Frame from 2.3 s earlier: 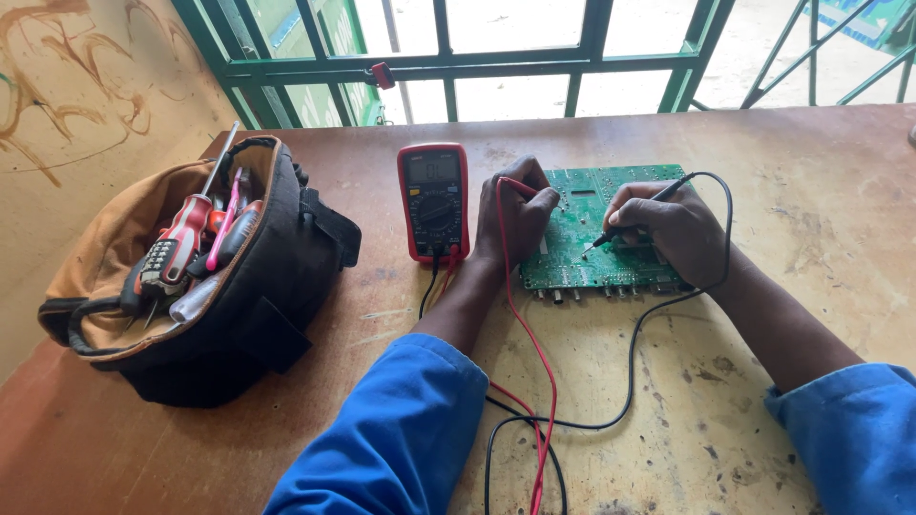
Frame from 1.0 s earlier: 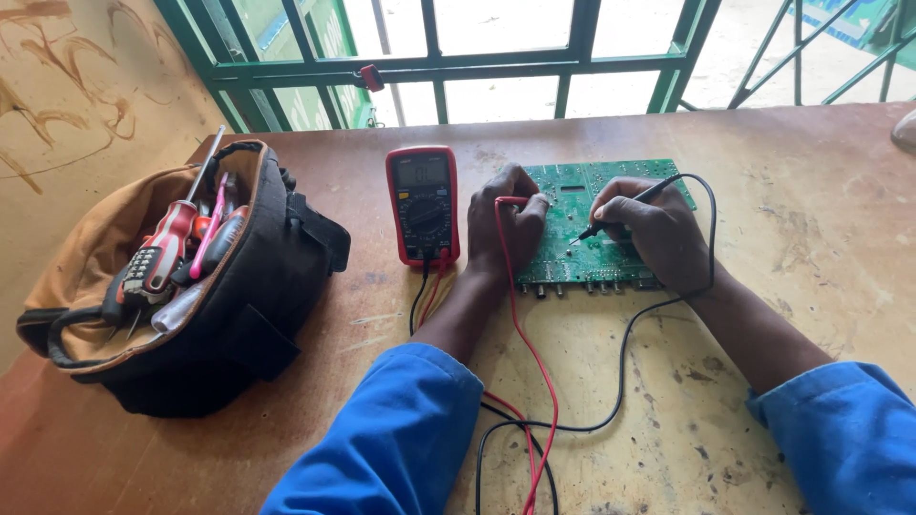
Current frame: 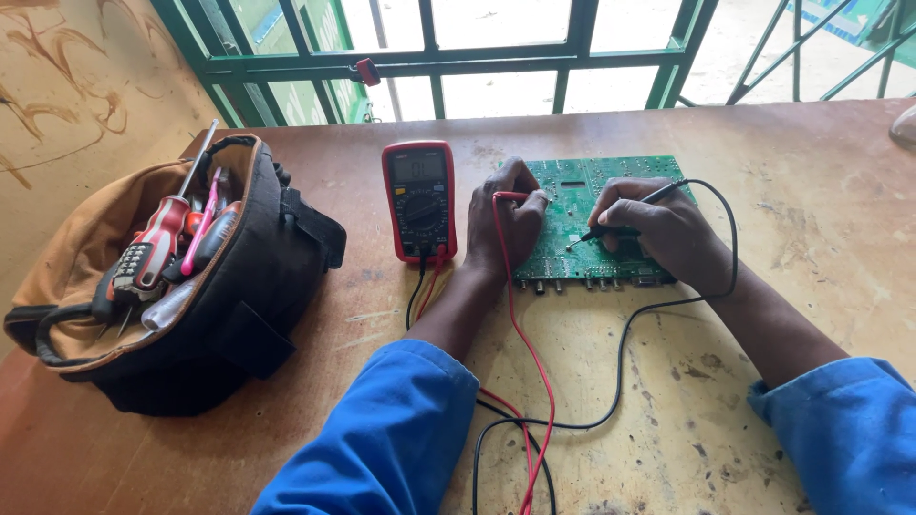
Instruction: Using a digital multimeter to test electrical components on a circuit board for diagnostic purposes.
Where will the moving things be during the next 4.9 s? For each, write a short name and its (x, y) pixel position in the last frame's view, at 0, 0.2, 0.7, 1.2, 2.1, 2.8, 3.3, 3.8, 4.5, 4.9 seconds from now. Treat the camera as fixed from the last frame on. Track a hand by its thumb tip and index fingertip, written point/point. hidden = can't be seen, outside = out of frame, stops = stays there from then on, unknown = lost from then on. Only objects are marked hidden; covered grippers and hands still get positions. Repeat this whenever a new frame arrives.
black multimeter probe: (623, 216) (624, 214) (656, 187) (635, 196) (635, 200) (635, 200) (635, 201) (636, 202) (634, 205) (633, 215)
right hand: (601, 220)/(593, 231) (603, 219)/(594, 232) (631, 188)/(616, 184) (614, 198)/(597, 191) (615, 198)/(598, 194) (614, 198)/(598, 196) (615, 199)/(597, 197) (614, 198)/(598, 196) (610, 209)/(592, 201) (609, 218)/(595, 223)

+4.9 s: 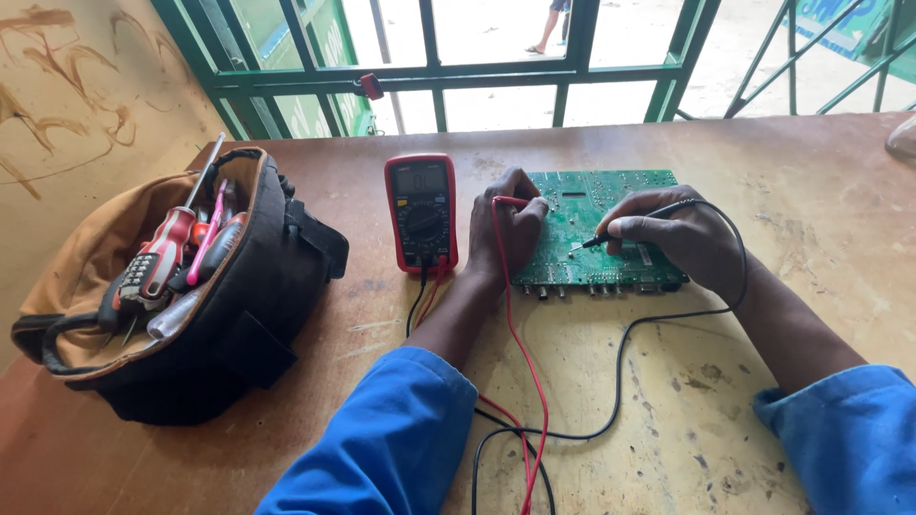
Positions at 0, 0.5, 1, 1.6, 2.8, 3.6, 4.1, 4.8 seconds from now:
right hand: (608, 228)/(593, 233) (608, 229)/(597, 239) (608, 231)/(600, 243) (609, 233)/(600, 244) (604, 246)/(592, 240) (609, 216)/(599, 209) (610, 233)/(602, 232) (608, 237)/(605, 239)

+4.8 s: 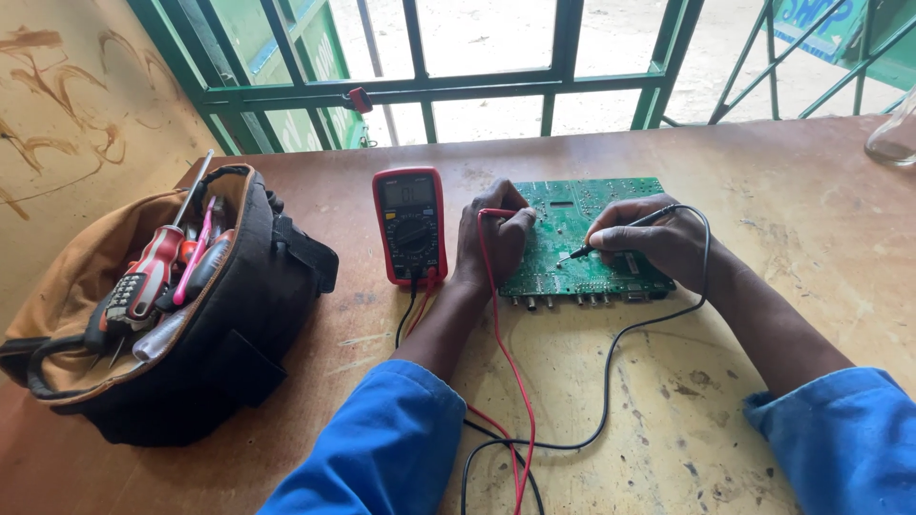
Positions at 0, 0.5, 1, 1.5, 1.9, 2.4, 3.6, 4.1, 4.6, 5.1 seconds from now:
black multimeter probe: (620, 232) (619, 231) (620, 233) (619, 234) (617, 234) (617, 233) (609, 238) (608, 244) (592, 241) (578, 249)
right hand: (593, 243)/(591, 246) (595, 241)/(586, 245) (591, 245)/(583, 245) (590, 254)/(580, 245) (591, 251)/(579, 242) (592, 251)/(580, 242) (583, 255)/(574, 247) (583, 263)/(572, 257) (565, 254)/(550, 247) (558, 260)/(542, 255)

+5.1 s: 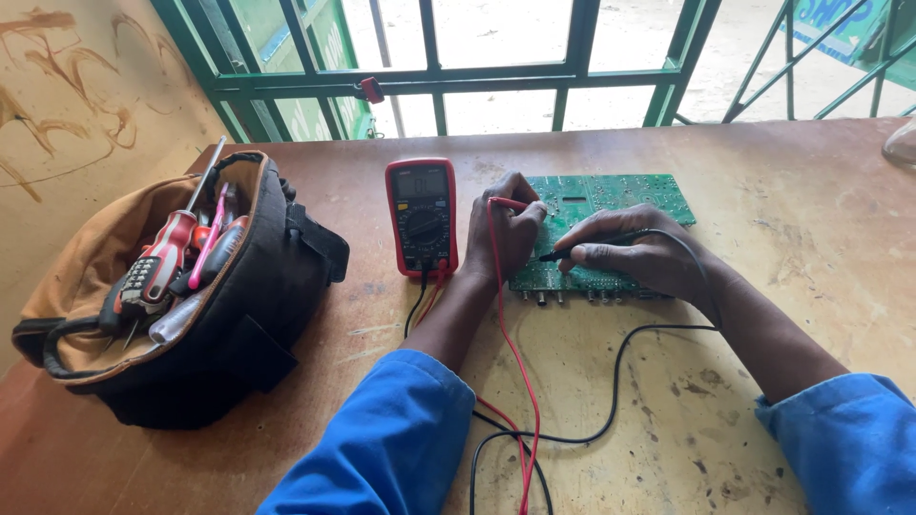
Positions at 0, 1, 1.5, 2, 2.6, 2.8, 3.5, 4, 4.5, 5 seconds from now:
black multimeter probe: (593, 246) (593, 258) (594, 257) (593, 256) (596, 251) (604, 229) (620, 213) stops
right hand: (572, 257)/(556, 251) (571, 275)/(561, 260) (571, 282)/(562, 262) (566, 281)/(557, 260) (566, 275)/(553, 259) (576, 237)/(567, 237) (591, 200)/(590, 232) stops

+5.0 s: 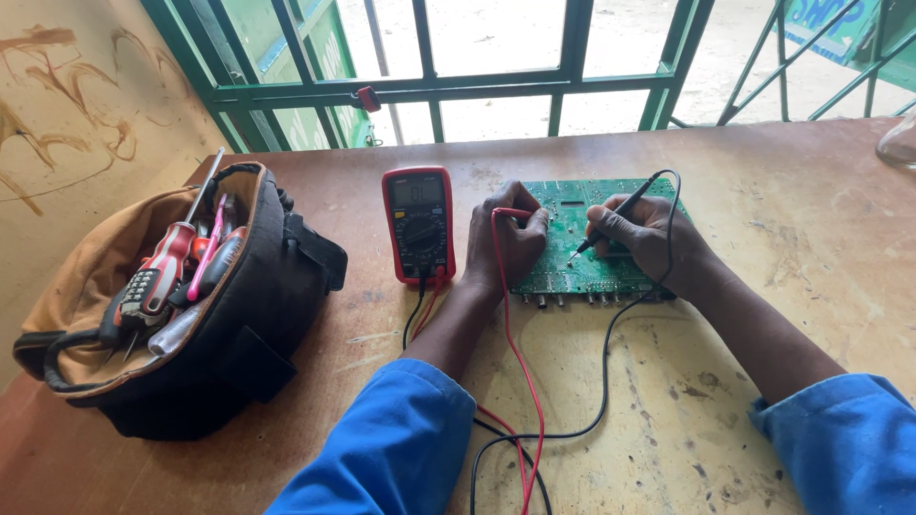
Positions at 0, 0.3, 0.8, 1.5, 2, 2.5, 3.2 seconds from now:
right hand: (586, 208)/(586, 236) (587, 208)/(587, 237) (585, 208)/(586, 237) (586, 209)/(586, 238) (585, 210)/(585, 239) (587, 214)/(590, 241) (601, 197)/(599, 213)

